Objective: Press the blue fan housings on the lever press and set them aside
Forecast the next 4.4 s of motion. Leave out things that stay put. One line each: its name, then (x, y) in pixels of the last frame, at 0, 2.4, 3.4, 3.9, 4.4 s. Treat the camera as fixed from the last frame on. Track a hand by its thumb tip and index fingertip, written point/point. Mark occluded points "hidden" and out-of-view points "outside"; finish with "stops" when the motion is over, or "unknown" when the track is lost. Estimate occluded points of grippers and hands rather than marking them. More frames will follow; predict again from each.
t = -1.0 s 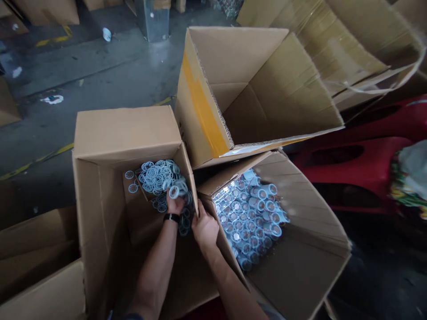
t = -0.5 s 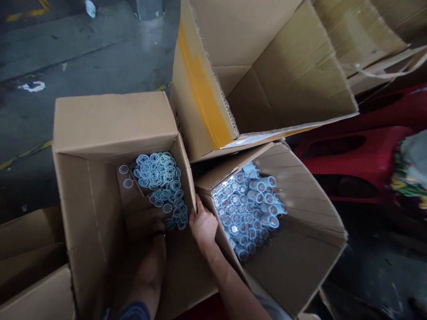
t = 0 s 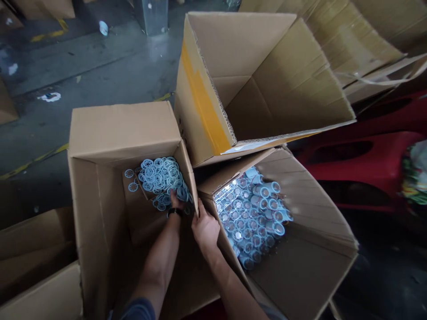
cardboard tray of blue rings: (159, 176) (132, 291) hidden hidden hidden
right hand: (198, 215)/(200, 200) (198, 242)/(205, 215) unknown

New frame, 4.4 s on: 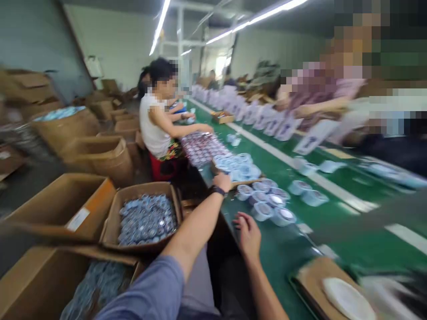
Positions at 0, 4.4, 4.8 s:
blue plastic ring: hidden (248, 240) (261, 249)
left hand: (235, 180)/(229, 177) (249, 255)/(253, 241) (259, 259)/(274, 246)

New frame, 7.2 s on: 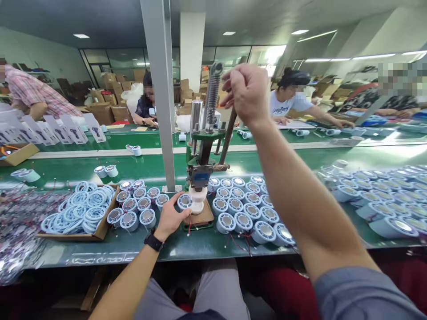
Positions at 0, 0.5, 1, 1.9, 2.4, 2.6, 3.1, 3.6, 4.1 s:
press lever with red knob: (242, 86) (261, 96) (291, 134) (243, 88) stops
blue plastic ring: (185, 201) hidden hidden (202, 212) (341, 237) (322, 215) hidden hidden hidden
blue fan housing: (185, 204) (196, 202) (198, 204) (202, 216) (341, 240) (322, 217) (296, 204) hidden hidden
blue plastic ring: hidden hidden hidden hidden hidden (144, 240) (158, 239) (161, 245) (173, 235)
blue fan housing: (162, 201) (162, 201) (162, 203) (174, 212) (174, 212) (174, 212) (174, 212) (175, 239) (174, 240)
left hand: (190, 210)/(187, 195) (202, 210)/(195, 189) (174, 219)/(173, 203) (96, 212)/(95, 215) unknown
right hand: (245, 64)/(230, 75) (262, 91)/(239, 94) (270, 137)/(269, 112) (195, 219)/(206, 204) (334, 231)/(344, 228) (323, 210)/(322, 212) (184, 229)/(180, 215) (175, 247)/(174, 228) (175, 245)/(179, 222)

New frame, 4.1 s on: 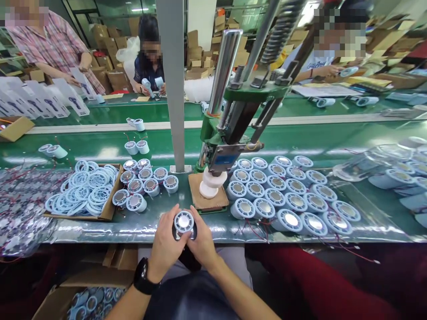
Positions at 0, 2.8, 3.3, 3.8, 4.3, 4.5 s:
blue plastic ring: (183, 220) (355, 165) hidden hidden hidden hidden
blue fan housing: (184, 224) (360, 170) (340, 185) stops
blue plastic ring: hidden (90, 203) (159, 219) (161, 219) (186, 222) (188, 221)
blue fan housing: (171, 184) (171, 184) (171, 184) (181, 211) (189, 225) (189, 224)
left hand: (182, 228)/(179, 207) (98, 201)/(99, 196) (157, 229)/(158, 227) (159, 226)/(160, 212) (184, 229)/(179, 202) (188, 230)/(186, 200)
right hand: (185, 229)/(189, 207) (337, 165)/(348, 161) (330, 169)/(329, 168) (179, 216)/(171, 202) (189, 230)/(191, 206) (190, 231)/(195, 203)

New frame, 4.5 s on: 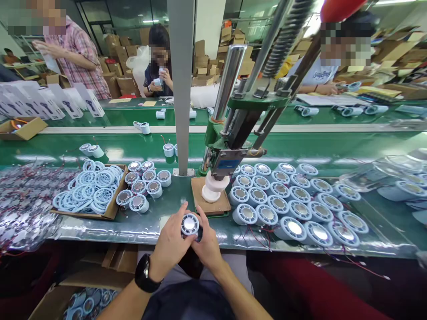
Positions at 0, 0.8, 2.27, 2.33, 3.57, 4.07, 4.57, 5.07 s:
press lever with red knob: (342, 8) outside outside outside (334, 10) stops
blue plastic ring: (189, 223) (195, 186) hidden hidden hidden hidden hidden hidden
blue fan housing: (190, 227) (197, 190) (209, 191) (208, 194) (352, 186) (362, 188) hidden hidden
blue plastic ring: hidden hidden hidden hidden (168, 225) (171, 216) (168, 223) (166, 225)
blue fan housing: hidden hidden hidden hidden hidden hidden (272, 168) (207, 227)
left hand: (189, 233)/(188, 203) (205, 195)/(199, 180) (216, 202)/(201, 175) (211, 205)/(200, 179) (162, 217)/(166, 211) (170, 221)/(172, 207) (169, 234)/(173, 211) (169, 227)/(165, 211)
right hand: (191, 234)/(197, 205) outside outside (393, 22)/outside (347, 161)/(354, 162) unknown

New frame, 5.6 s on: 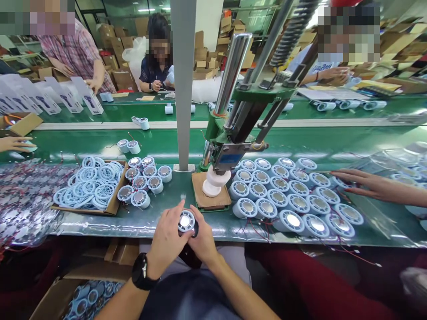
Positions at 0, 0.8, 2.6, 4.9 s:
press lever with red knob: hidden hidden (381, 15) (340, 1)
blue fan housing: (187, 224) (186, 225) (212, 186) hidden
left hand: (186, 228)/(185, 202) (188, 228)/(184, 208) (215, 199)/(208, 174) (173, 222)/(172, 200)
right hand: (186, 230)/(188, 208) (183, 229)/(198, 202) (373, 22)/outside (269, 140)/(263, 138)

